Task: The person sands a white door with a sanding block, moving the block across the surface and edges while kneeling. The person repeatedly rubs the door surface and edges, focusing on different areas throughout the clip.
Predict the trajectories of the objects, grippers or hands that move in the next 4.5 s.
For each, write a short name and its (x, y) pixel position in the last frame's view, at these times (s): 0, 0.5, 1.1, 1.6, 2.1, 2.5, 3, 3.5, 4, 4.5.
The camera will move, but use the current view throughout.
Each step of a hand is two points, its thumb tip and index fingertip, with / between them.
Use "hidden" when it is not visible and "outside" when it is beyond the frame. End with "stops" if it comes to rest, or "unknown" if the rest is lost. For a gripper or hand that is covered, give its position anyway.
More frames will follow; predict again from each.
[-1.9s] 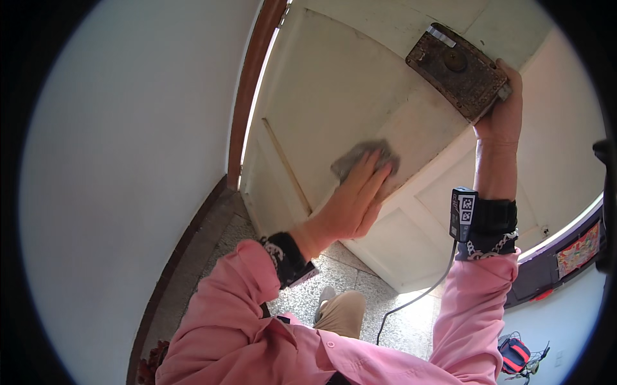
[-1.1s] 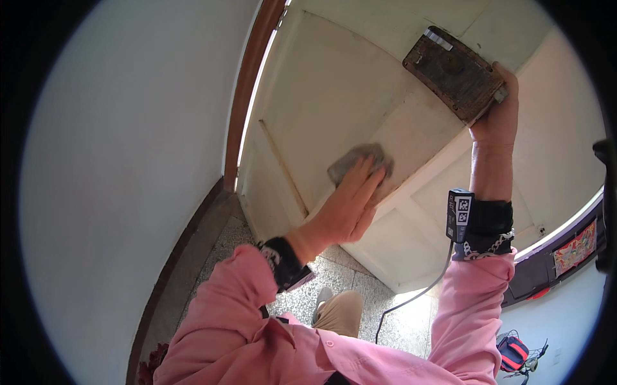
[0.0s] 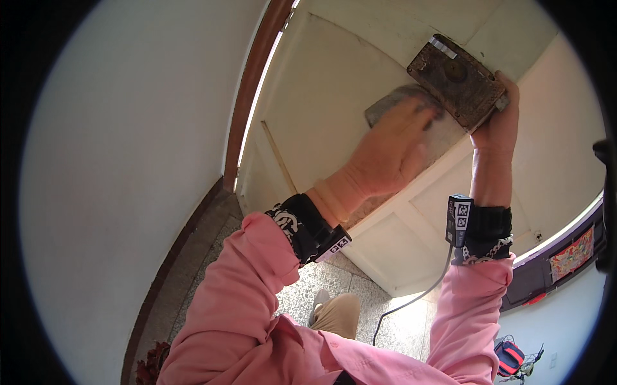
grey scrubbing cloth: (401, 101) (406, 102) (387, 107) (369, 126) (394, 117) (368, 198) (391, 183) (379, 216) (399, 186) (395, 192)
white wooden door with rusty lock: (352, 106) (353, 103) (348, 107) (351, 104) (344, 115) (357, 137) (359, 136) (369, 140) stops
left hand: (411, 134)/(419, 101) (394, 110)/(401, 99) (398, 141)/(404, 111) (381, 157)/(385, 124) (400, 151)/(417, 123) (365, 232)/(383, 211) (390, 227)/(408, 202) (369, 231)/(381, 209) (399, 185)/(401, 175) (387, 196)/(393, 184)
right hand: (500, 73)/(478, 64) (503, 71)/(484, 63) (511, 76)/(489, 66) (510, 78)/(489, 66) (510, 75)/(489, 62) (515, 78)/(491, 65) (511, 78)/(489, 67) (504, 71)/(482, 66) stops

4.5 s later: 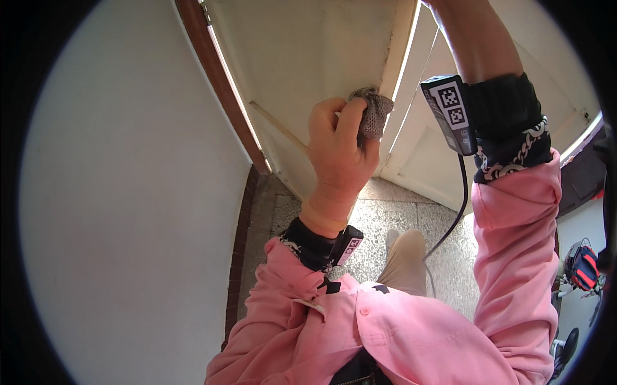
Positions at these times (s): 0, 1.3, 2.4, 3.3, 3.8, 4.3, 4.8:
grey scrubbing cloth: (372, 113) (360, 176) (330, 156) (317, 92) (339, 117) (336, 136) (351, 99)
white wooden door with rusty lock: (308, 72) (303, 75) (302, 85) (277, 70) (284, 68) (288, 67) (298, 60)
left hand: (367, 121)/(362, 105) (363, 169)/(358, 162) (330, 162)/(324, 150) (370, 132)/(339, 99) (378, 161)/(362, 123) (368, 174)/(357, 142) (383, 150)/(369, 110)

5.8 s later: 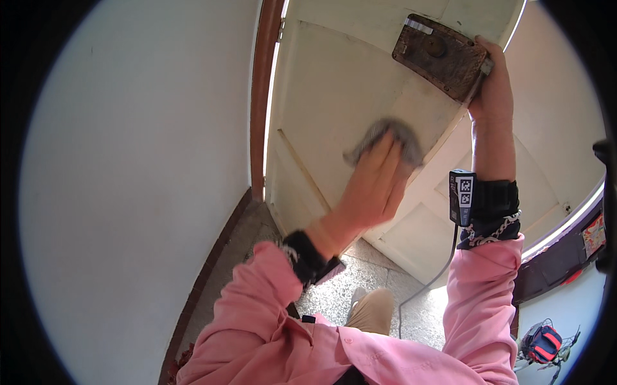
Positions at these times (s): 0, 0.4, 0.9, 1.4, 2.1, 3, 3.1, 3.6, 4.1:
grey scrubbing cloth: (388, 135) (389, 157) (424, 97) (423, 91) (355, 211) (365, 166) (348, 200) (366, 211) (382, 194)
white wooden door with rusty lock: (349, 106) (348, 104) (349, 103) (345, 109) (351, 133) (353, 129) (353, 130) (354, 137) (357, 141)
left hand: (402, 184)/(401, 148) (402, 204)/(405, 168) (448, 164)/(450, 121) (440, 122)/(443, 107) (360, 222)/(358, 218) (358, 180)/(357, 174) (348, 201)/(347, 196) (358, 212)/(357, 209) (374, 208)/(372, 197)
right hand: (480, 37)/(463, 36) (480, 39)/(461, 39) (476, 36)/(458, 36) (478, 30)/(453, 27) (485, 35)/(454, 27) (490, 40)/(464, 33) (491, 37)/(465, 31) (484, 101)/(470, 85) (394, 181)/(375, 184)

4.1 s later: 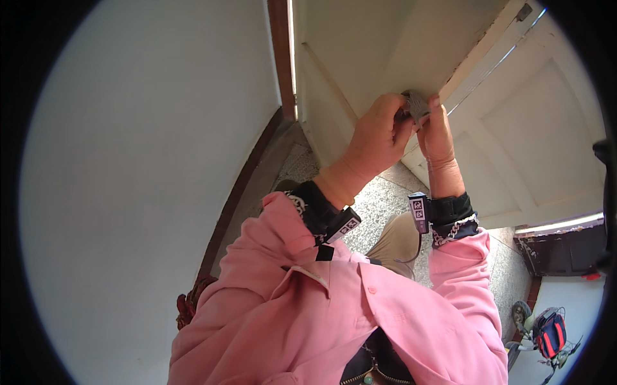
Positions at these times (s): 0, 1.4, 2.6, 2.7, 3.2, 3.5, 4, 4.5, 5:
grey scrubbing cloth: (414, 106) (372, 138) (394, 147) (390, 152) (384, 162) (409, 128) (392, 83) (397, 66) (363, 112)
white wooden door with rusty lock: (381, 43) (383, 48) (379, 60) (380, 60) (380, 60) (378, 56) (379, 43) (377, 29) (368, 38)
left hand: (404, 121)/(400, 108) (377, 141)/(376, 131) (384, 159)/(386, 146) (384, 160)/(386, 148) (384, 162)/(387, 150) (399, 146)/(401, 132) (387, 103)/(387, 87) (387, 87)/(389, 73) (369, 125)/(369, 130)
right hand: (428, 92)/(407, 95) (421, 97)/(405, 93) (418, 97)/(401, 93) (421, 97)/(403, 92) (425, 105)/(404, 93) (421, 102)/(402, 96) (431, 104)/(405, 91) (429, 109)/(402, 95) (434, 104)/(396, 90)

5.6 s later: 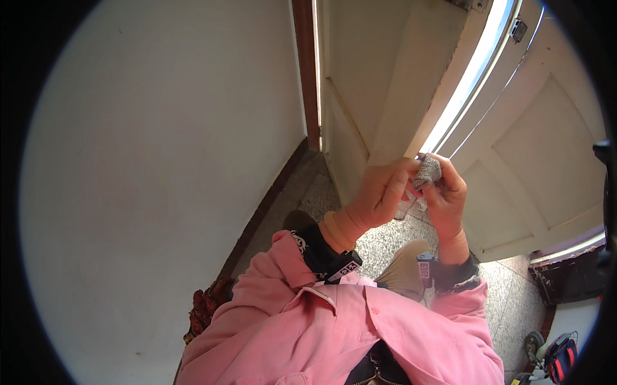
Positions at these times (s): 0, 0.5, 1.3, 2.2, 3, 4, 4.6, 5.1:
grey scrubbing cloth: (425, 173) (459, 145) (382, 119) (436, 120) (422, 153) (400, 163) (403, 145) (403, 173)
white wooden door with rusty lock: (378, 77) (378, 77) (399, 71) (403, 74) (389, 90) (388, 92) (391, 98) (397, 99)
left hand: (406, 173)/(419, 173) (425, 158)/(428, 151) (375, 124)/(381, 101) (426, 131)/(428, 126) (411, 159)/(410, 156) (400, 170)/(397, 165) (402, 152)/(399, 147) (405, 178)/(401, 173)
right hand: (419, 176)/(424, 153) (475, 141)/(479, 120) (458, 117)/(437, 107) (422, 122)/(408, 107) (436, 122)/(412, 111) (431, 136)/(428, 127) (432, 142)/(426, 134) (433, 142)/(426, 138)

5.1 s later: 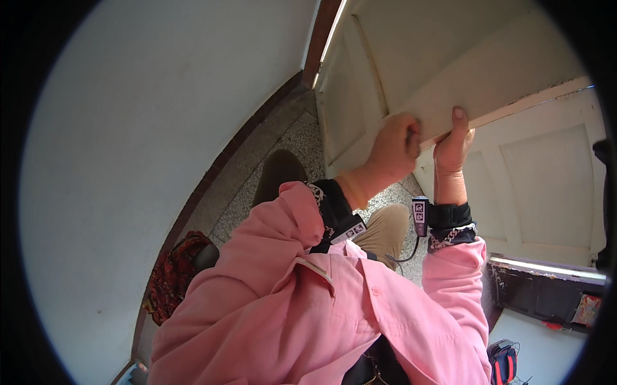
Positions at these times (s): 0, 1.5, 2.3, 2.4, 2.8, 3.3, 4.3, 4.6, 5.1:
grey scrubbing cloth: (413, 129) (410, 145) (384, 151) (401, 147) (380, 161) (379, 158) (387, 128) (380, 141) (381, 129)
white wooden door with rusty lock: (432, 54) (426, 59) (420, 61) (420, 62) (422, 62) (421, 68) (416, 57) (422, 68) (424, 69)
left hand: (413, 135)/(411, 128) (411, 153)/(412, 148) (386, 156)/(383, 145) (399, 156)/(398, 141) (383, 166)/(380, 150) (387, 165)/(379, 153) (388, 133)/(389, 116) (396, 161)/(383, 129) (400, 146)/(389, 119)
right hand: (457, 108)/(446, 102) (484, 129)/(461, 98) (483, 123)/(461, 94) (483, 124)/(461, 94) (482, 125)/(458, 93) (479, 122)/(456, 91) (456, 103)/(450, 95) (467, 112)/(464, 99) (473, 116)/(466, 110)

